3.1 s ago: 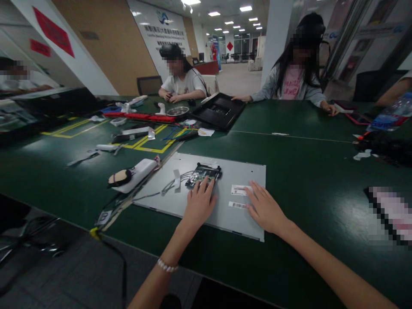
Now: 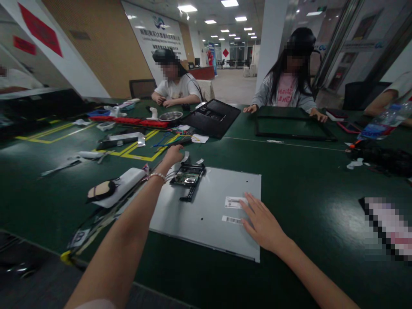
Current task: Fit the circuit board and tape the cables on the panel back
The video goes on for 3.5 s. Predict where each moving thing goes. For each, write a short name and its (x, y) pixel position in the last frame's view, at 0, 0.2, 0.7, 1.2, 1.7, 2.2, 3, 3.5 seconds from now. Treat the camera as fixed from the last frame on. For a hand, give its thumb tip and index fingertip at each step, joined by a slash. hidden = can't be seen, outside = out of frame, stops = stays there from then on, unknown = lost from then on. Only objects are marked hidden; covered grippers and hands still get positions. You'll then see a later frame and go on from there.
grey metal display panel: (198, 207) (198, 207) (205, 215) (223, 222) (266, 244) (280, 238) (287, 239) (287, 239)
circuit board in black bracket with cables: (188, 178) (188, 178) (188, 178) (188, 178) (188, 178) (253, 202) (272, 214) (276, 218)
right hand: (244, 221)/(240, 202) (246, 224)/(242, 204) (263, 215)/(261, 198) unknown

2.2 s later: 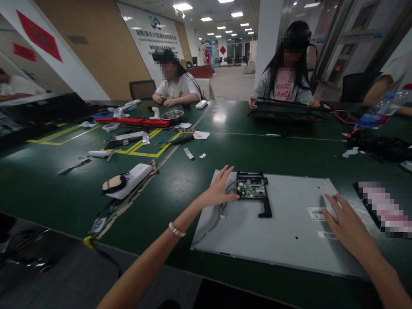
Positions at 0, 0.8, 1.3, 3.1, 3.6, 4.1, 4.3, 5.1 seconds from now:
circuit board in black bracket with cables: (251, 187) (270, 198) (274, 202) (274, 202) (274, 202) (278, 206) stops
short grey tape piece: (202, 155) (202, 155) (202, 155) (206, 151) (230, 162) (266, 178) (285, 187) (279, 184)
left hand: (237, 197)/(233, 169) (261, 213)/(260, 178) (243, 185)/(245, 165) (205, 153)/(206, 155) (256, 174)/(257, 176) (281, 195)/(281, 193) (277, 193)/(278, 179) (261, 217)/(267, 180)

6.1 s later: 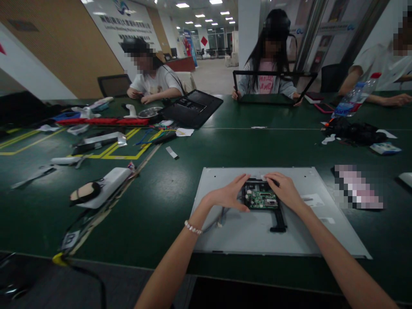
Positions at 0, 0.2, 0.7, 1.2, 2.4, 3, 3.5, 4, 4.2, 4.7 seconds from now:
long grey tape strip: (172, 152) (172, 152) (170, 152) (182, 155) (230, 196) (224, 208) (227, 209) (232, 214) (233, 213) (142, 195)
left hand: (248, 213)/(250, 175) (238, 190)/(236, 165) (180, 159)/(177, 154) (183, 155)/(182, 157) (221, 218)/(224, 202) (222, 220)/(232, 205) (227, 218)/(234, 205) (227, 215)/(228, 200) (230, 216)/(228, 203) (218, 215)/(215, 207)
right hand: (269, 179)/(263, 179) (271, 180)/(265, 178) (275, 179)/(269, 177) (275, 180)/(269, 176) (242, 203)/(233, 202) (238, 220)/(230, 221) (233, 251)/(228, 221) (240, 258)/(233, 230) (276, 232)/(268, 210) (325, 204)/(321, 192)

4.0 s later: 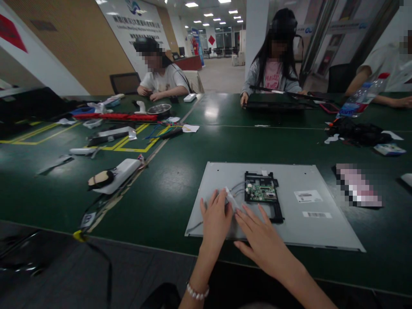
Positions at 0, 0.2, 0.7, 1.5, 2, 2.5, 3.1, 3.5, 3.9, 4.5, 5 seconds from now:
grey metal display panel: (267, 202) (267, 202) (267, 202) (242, 199) (215, 193) (207, 191) (195, 189) stops
circuit board in black bracket with cables: (261, 189) (261, 189) (261, 189) (261, 189) (261, 189) (261, 189) (261, 189) (192, 172) (186, 163) stops
long grey tape strip: (231, 198) (232, 199) (155, 174) (155, 174) (155, 174) (155, 174) (155, 174) (155, 174) (155, 174) (157, 167) (172, 135)
left hand: (228, 205)/(228, 192) (230, 206)/(229, 194) (219, 202)/(216, 195) (212, 206)/(206, 196) (213, 206)/(211, 197) (217, 209)/(224, 207) (212, 199)/(216, 190) (201, 182)/(201, 172) (194, 170)/(193, 162) (163, 178)/(162, 172) (172, 144)/(173, 142)
right hand: (237, 242)/(232, 217) (272, 220)/(266, 201) (322, 199)/(320, 188) (283, 208)/(275, 190) (252, 199)/(249, 184) (242, 196)/(241, 182) (223, 196)/(223, 180) (217, 191)/(217, 178) stops

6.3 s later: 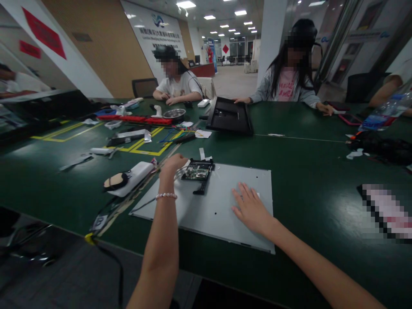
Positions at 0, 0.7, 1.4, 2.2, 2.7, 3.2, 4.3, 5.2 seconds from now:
grey metal display panel: (210, 203) (217, 209) (248, 218) (282, 222) (283, 219) stops
circuit board in black bracket with cables: (197, 172) (197, 172) (197, 172) (197, 172) (256, 187) (270, 198) (273, 203) (273, 204)
left hand: (186, 162)/(185, 162) (168, 172)/(168, 169) (186, 181)/(185, 175) (219, 195)/(215, 181) (249, 198)/(245, 167) (263, 213)/(260, 178) (262, 204)/(259, 175) (205, 158)/(204, 160)
right hand: (233, 208)/(233, 190) (286, 192)/(282, 179) (326, 197)/(319, 185) (336, 205)/(343, 191) (324, 213)/(325, 198) (325, 213)/(326, 198) (321, 211)/(321, 197) (321, 211)/(321, 197)

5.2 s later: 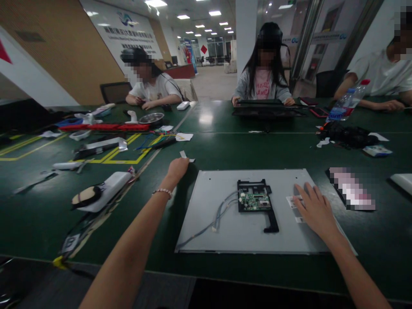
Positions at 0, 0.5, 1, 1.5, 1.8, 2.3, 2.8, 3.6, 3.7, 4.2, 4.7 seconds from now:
long grey tape strip: (183, 154) (183, 156) (183, 157) (183, 156) (185, 156) (213, 182) (212, 185) (213, 183) (213, 183) (213, 186) (213, 186)
short grey tape piece: (192, 160) (193, 160) hidden hidden hidden hidden (219, 189) (249, 177) (261, 174) (257, 181) (256, 180)
left hand: (186, 163)/(186, 164) (190, 162)/(191, 164) (191, 163)/(193, 164) (195, 161)/(192, 163) (191, 162)/(193, 164) (214, 189)/(214, 192) (211, 197)/(215, 187) (217, 203)/(221, 190) (217, 203)/(221, 190) (248, 214)/(252, 197) (245, 214)/(251, 198)
right hand: (297, 199)/(297, 186) (297, 199)/(297, 186) (297, 199)/(297, 186) (297, 199)/(297, 186) (296, 199)/(297, 186) (293, 198)/(293, 185) (234, 198)/(226, 188) (254, 179)/(249, 179) (263, 177)/(257, 176) (262, 181)/(257, 181) (261, 183)/(255, 183)

